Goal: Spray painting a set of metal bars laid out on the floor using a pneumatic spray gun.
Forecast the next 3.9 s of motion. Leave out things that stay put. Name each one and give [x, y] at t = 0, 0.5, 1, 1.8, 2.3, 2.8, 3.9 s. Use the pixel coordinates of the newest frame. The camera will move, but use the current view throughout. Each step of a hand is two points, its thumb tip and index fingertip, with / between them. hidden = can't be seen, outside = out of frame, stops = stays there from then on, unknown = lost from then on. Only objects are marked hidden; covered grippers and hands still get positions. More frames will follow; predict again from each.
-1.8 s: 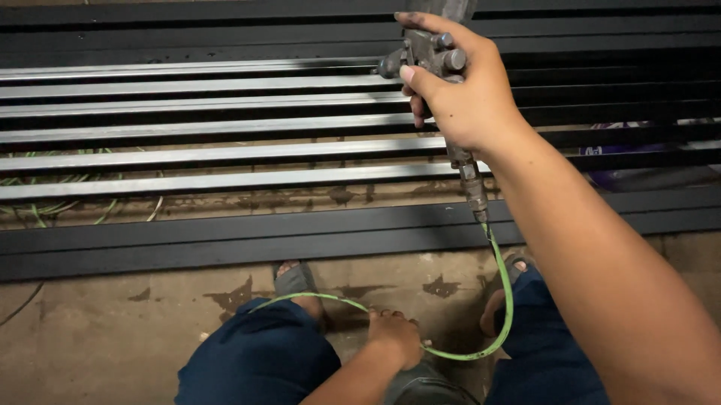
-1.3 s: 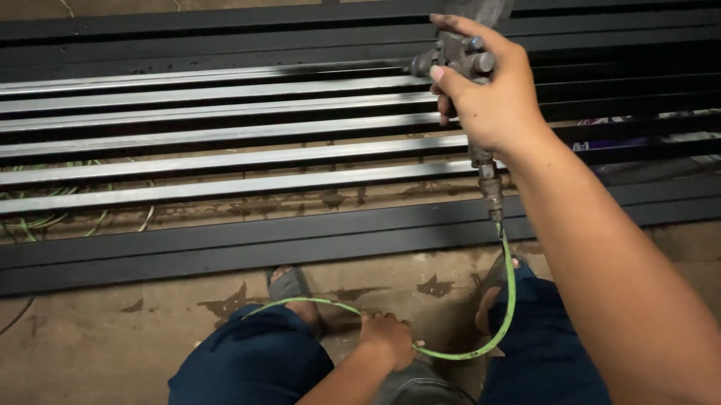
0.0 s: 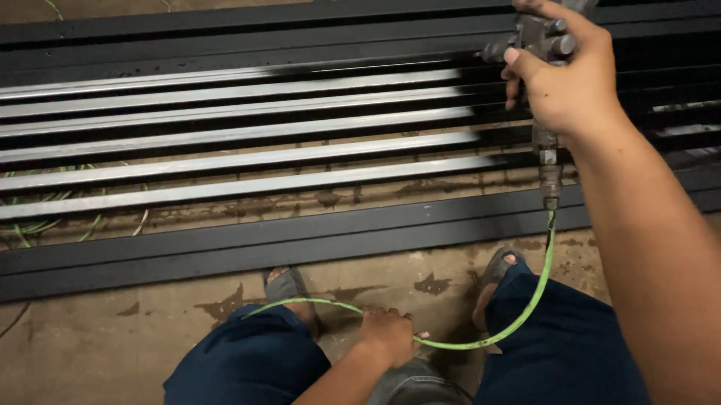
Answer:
gray pneumatic spray gun with paint cup: [541, 40] [488, 39] [431, 43] [361, 35] [345, 30] [386, 32] [598, 104]
green air hose: [428, 342] [427, 343] [427, 345] [428, 339] [430, 337] [428, 340] [416, 362]
left hand: [425, 339]/[405, 329] [425, 337]/[405, 329] [424, 340]/[407, 328] [422, 339]/[406, 330] [421, 336]/[407, 326] [425, 334]/[405, 328] [407, 349]/[392, 333]
right hand: [511, 50]/[516, 4] [460, 48]/[457, 4] [407, 56]/[398, 11] [340, 49]/[351, 51] [322, 42]/[332, 49] [365, 44]/[377, 46] [606, 90]/[610, 64]

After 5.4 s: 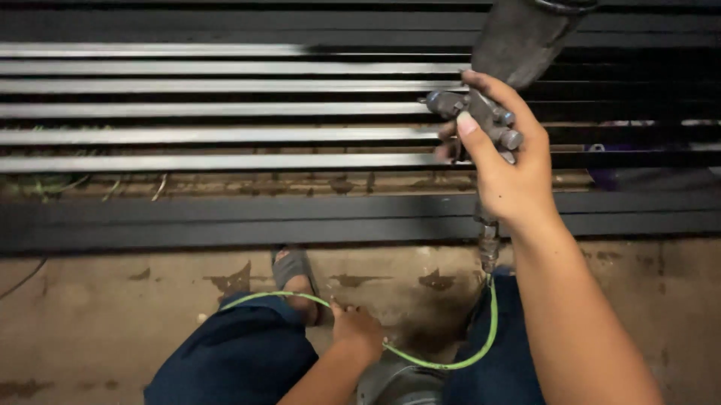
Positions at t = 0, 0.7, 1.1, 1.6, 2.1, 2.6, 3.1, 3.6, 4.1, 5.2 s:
gray pneumatic spray gun with paint cup: [484, 115] [573, 93] [555, 95] [490, 94] [431, 95] [378, 99] [367, 99] [420, 92] [490, 94] [515, 84]
green air hose: [400, 353] [399, 348] [305, 314] [369, 353] [358, 355] [293, 334] [299, 337] [315, 330] [403, 357] [403, 352]
left hand: [382, 339]/[370, 333] [388, 353]/[372, 332] [359, 327]/[358, 345] [354, 351]/[344, 344] [345, 358]/[335, 347] [358, 337]/[349, 338] [362, 352]/[346, 341] [377, 332]/[361, 339] [393, 344]/[375, 347] [389, 349]/[375, 338]
right hand: [464, 116]/[464, 78] [552, 91]/[565, 53] [532, 97]/[539, 61] [470, 98]/[474, 61] [412, 100]/[412, 60] [359, 107]/[355, 66] [353, 104]/[341, 63] [401, 101]/[398, 59] [469, 99]/[474, 58] [492, 83]/[498, 47]

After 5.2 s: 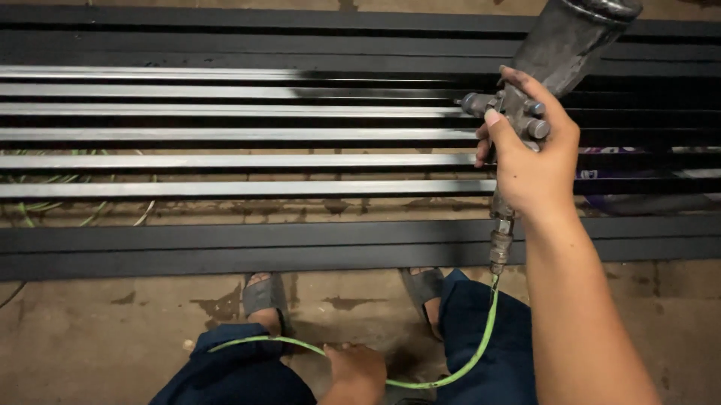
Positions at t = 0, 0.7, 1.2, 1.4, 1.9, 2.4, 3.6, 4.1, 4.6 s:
gray pneumatic spray gun with paint cup: [515, 113] [426, 104] [384, 108] [372, 112] [408, 114] [477, 119] [584, 149] [533, 143] [471, 136]
green air hose: [399, 384] [385, 389] [385, 393] [384, 394] [387, 396] [396, 396] [416, 404] [410, 404] [397, 404]
left hand: [384, 380]/[370, 367] [366, 385]/[356, 369] [365, 393]/[355, 383] [364, 391]/[355, 380] [366, 401]/[355, 377] [381, 390]/[368, 385] [394, 395]/[390, 373] [390, 396]/[382, 382] [376, 401]/[369, 389]
right hand: [492, 110]/[497, 75] [403, 107]/[406, 67] [361, 113]/[359, 71] [348, 120]/[346, 76] [385, 117]/[384, 78] [453, 120]/[459, 83] [557, 146]/[566, 106] [508, 144]/[513, 103] [449, 141]/[451, 97]

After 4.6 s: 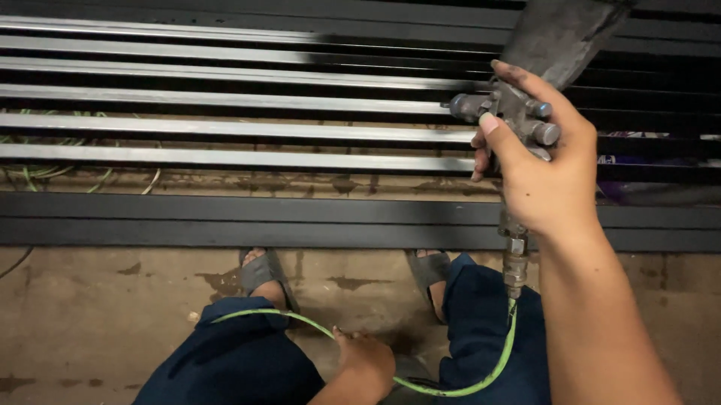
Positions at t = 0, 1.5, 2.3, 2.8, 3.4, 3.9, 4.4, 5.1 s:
gray pneumatic spray gun with paint cup: [514, 113] [411, 99] [494, 102] [540, 111] [607, 109] [601, 105] [568, 99] [516, 92]
green air hose: [406, 384] [398, 389] [408, 385] [416, 386] [422, 383] [421, 383] [418, 383] [415, 385]
left hand: [385, 380]/[377, 367] [374, 384]/[366, 383] [385, 389]/[377, 380] [391, 393]/[386, 369] [401, 395]/[395, 359] [398, 389]/[393, 360] [397, 384]/[389, 365] [389, 386]/[384, 374]
right hand: [489, 116]/[494, 69] [387, 104]/[386, 56] [468, 106]/[472, 57] [511, 111]/[523, 65] [578, 107]/[599, 62] [571, 104]/[588, 59] [540, 100]/[556, 52] [488, 95]/[499, 47]

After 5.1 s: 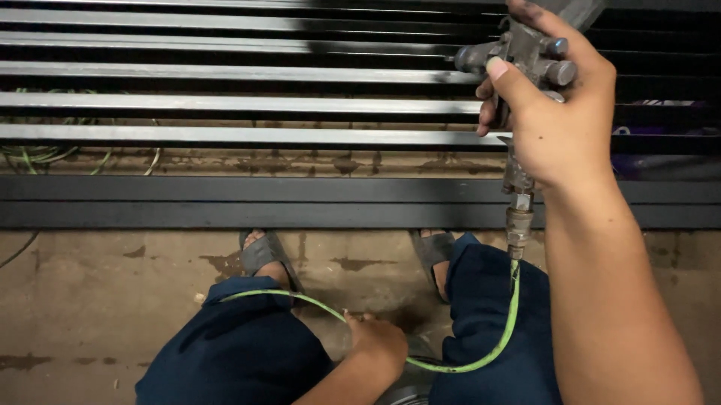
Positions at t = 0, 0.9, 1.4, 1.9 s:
gray pneumatic spray gun with paint cup: [526, 58] [441, 47] [390, 46] [437, 46]
green air hose: [419, 364] [407, 366] stops
left hand: [393, 365]/[388, 353] [382, 368]/[376, 351] [377, 370]/[370, 354] [377, 368]/[372, 354]
right hand: [495, 63]/[507, 8] [414, 54]/[417, 12] [364, 57]/[366, 1] [413, 55]/[418, 2]

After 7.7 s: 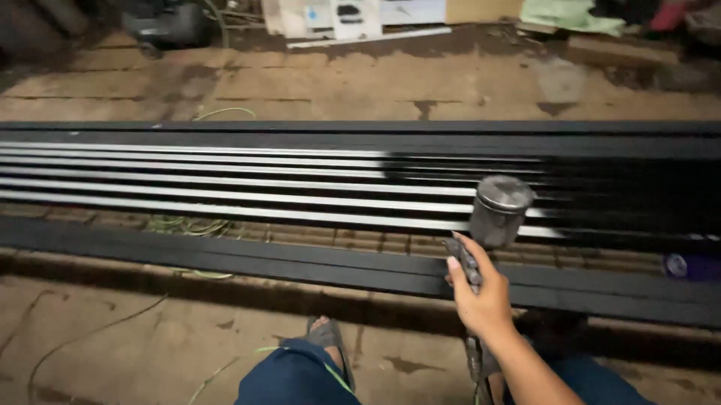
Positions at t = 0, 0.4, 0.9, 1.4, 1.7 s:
gray pneumatic spray gun with paint cup: [469, 259] [467, 256] [465, 260] [491, 246] [573, 237]
right hand: [453, 258]/[452, 235] [451, 262]/[452, 238] [450, 261]/[451, 236] [477, 250]/[481, 218] [551, 239]/[564, 207]

